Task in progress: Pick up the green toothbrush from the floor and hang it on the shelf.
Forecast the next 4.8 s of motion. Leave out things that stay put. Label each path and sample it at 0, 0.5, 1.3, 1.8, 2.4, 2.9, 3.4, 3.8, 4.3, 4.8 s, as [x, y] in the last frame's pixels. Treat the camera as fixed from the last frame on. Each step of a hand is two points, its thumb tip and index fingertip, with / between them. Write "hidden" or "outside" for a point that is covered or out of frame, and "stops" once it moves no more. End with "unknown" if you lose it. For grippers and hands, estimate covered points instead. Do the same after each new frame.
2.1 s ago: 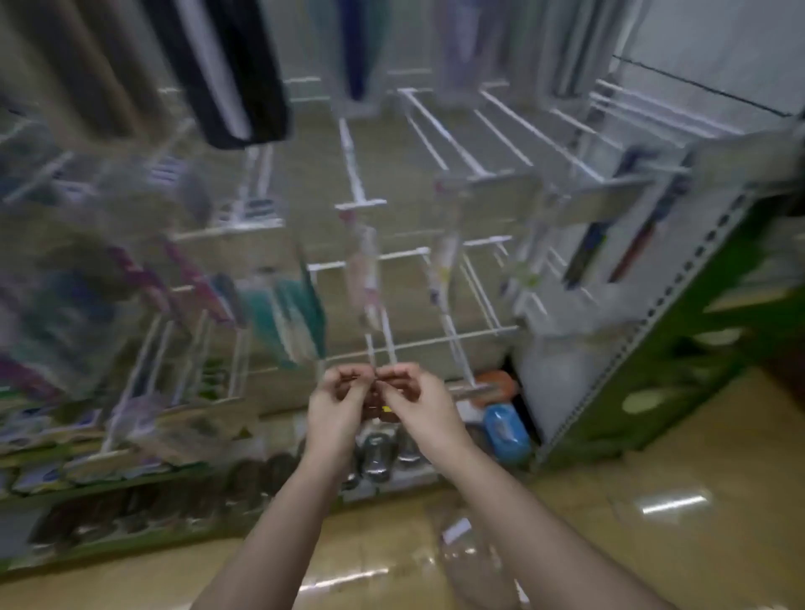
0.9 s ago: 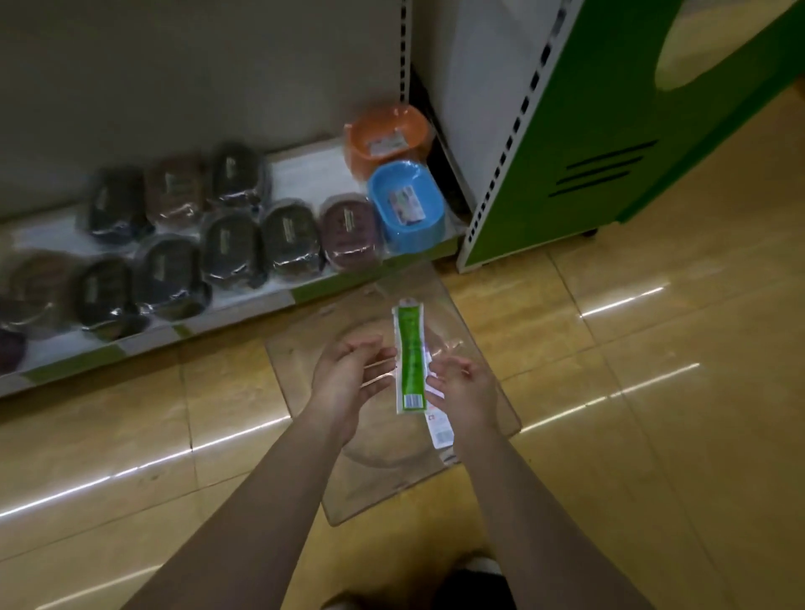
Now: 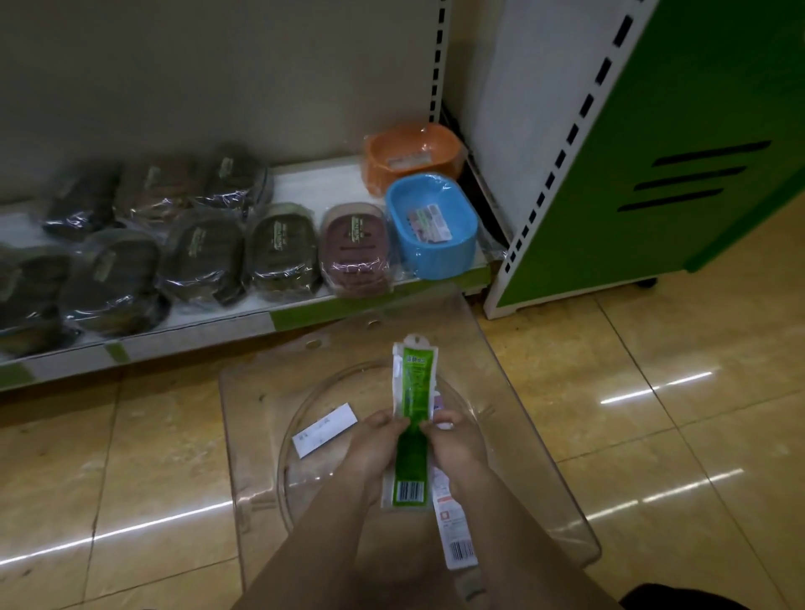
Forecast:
green toothbrush pack: [413, 424] [352, 281] hidden hidden hidden hidden hidden hidden hidden hidden
left hand: [406, 421]/[417, 413] [388, 334]/[392, 319] outside unknown
right hand: [421, 426]/[421, 423] [404, 341]/[414, 329] outside unknown

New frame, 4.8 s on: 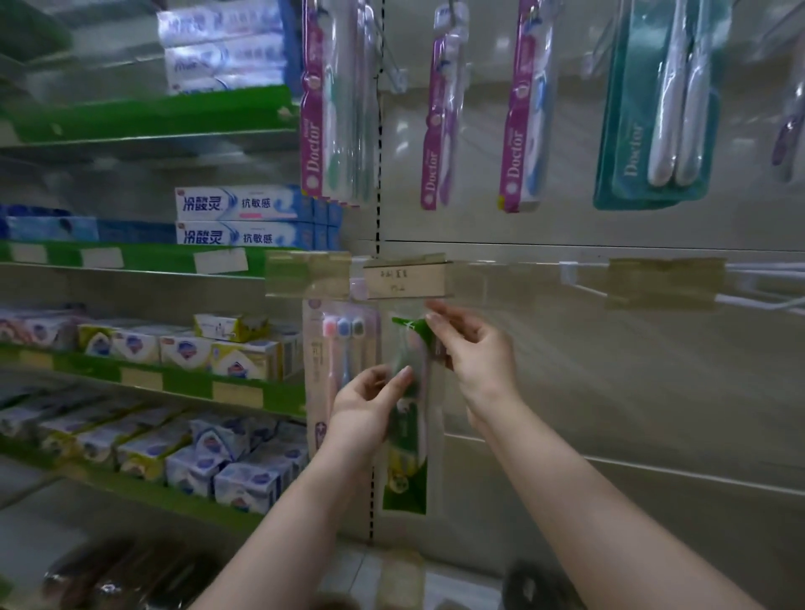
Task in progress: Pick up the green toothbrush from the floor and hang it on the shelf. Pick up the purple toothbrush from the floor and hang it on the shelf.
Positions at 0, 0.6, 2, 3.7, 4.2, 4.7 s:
green toothbrush pack: [410, 409] [408, 391] [435, 391] hidden hidden hidden
left hand: [410, 369]/[402, 365] [412, 345]/[405, 343] [517, 387]/[514, 391] outside outside outside
right hand: [427, 316]/[426, 303] [419, 293]/[415, 305] [535, 401]/[538, 390] outside outside outside

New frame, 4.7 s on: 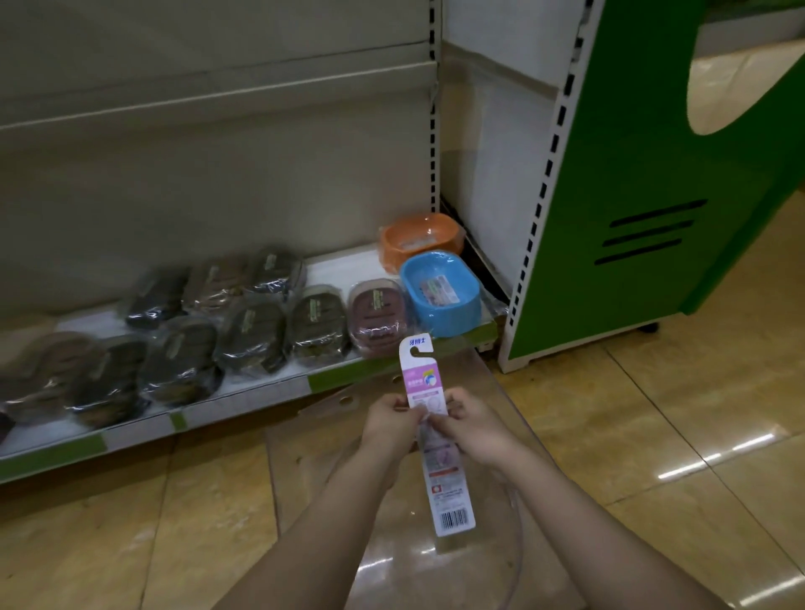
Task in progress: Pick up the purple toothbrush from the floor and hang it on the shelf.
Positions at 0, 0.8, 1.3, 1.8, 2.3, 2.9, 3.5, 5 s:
purple Doctor toothbrush pack with blue brush: [436, 434] [376, 266] outside hidden hidden hidden hidden hidden
left hand: [421, 409]/[422, 406] [338, 202]/[333, 205] outside unknown
right hand: [425, 411]/[427, 406] [361, 223]/[359, 224] outside unknown

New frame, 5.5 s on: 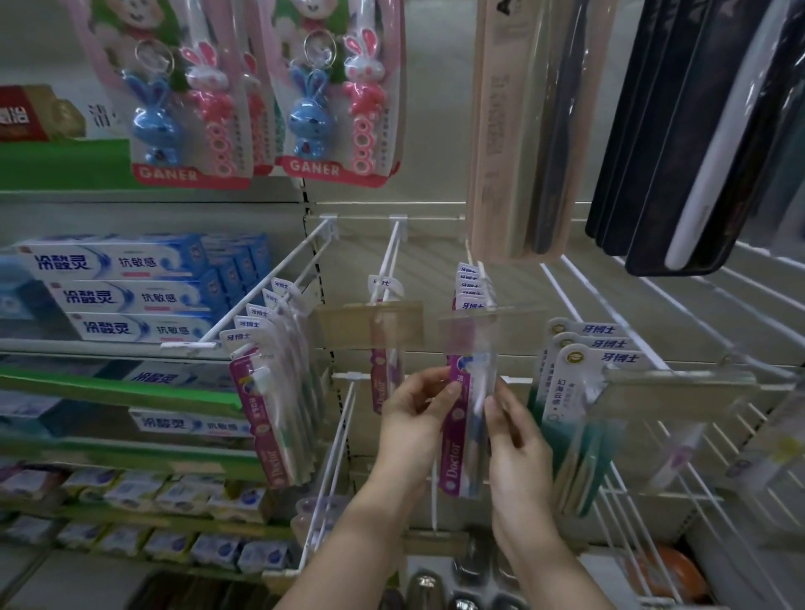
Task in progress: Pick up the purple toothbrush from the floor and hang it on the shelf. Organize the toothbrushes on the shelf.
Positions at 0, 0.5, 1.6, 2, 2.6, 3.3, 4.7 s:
purple Doctor toothbrush pack with blue brush: [469, 409] [463, 371] [470, 382] [470, 382] [470, 382] [470, 382] hidden
slim purple Doctor toothbrush pack: [385, 352] [385, 352] [385, 369] [381, 391] [381, 391] [381, 391] hidden
left hand: [458, 387]/[458, 372] [400, 390]/[403, 380] [378, 375]/[368, 337] [368, 402]/[358, 369] [573, 434]/[539, 368] [646, 489]/[676, 452] outside
right hand: [488, 395]/[491, 373] [439, 435]/[441, 377] [376, 385]/[403, 333] [409, 411]/[421, 351] [584, 450]/[642, 402] [742, 497]/[776, 440] outside

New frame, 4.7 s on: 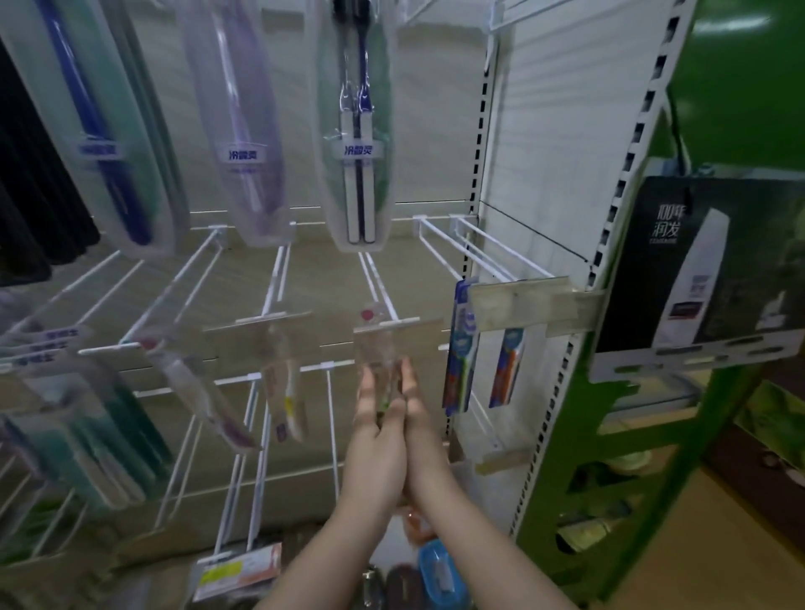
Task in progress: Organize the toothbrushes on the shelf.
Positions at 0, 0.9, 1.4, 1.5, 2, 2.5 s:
left hand: [394, 391]/[369, 355] [305, 355]/[325, 344] [201, 160]/[73, 26] [173, 157]/outside [129, 208]/[52, 44] outside
right hand: [401, 376]/[382, 359] [428, 354]/[416, 344] [295, 195]/[367, 59] [296, 188]/[359, 49] [277, 130]/[358, 16] outside

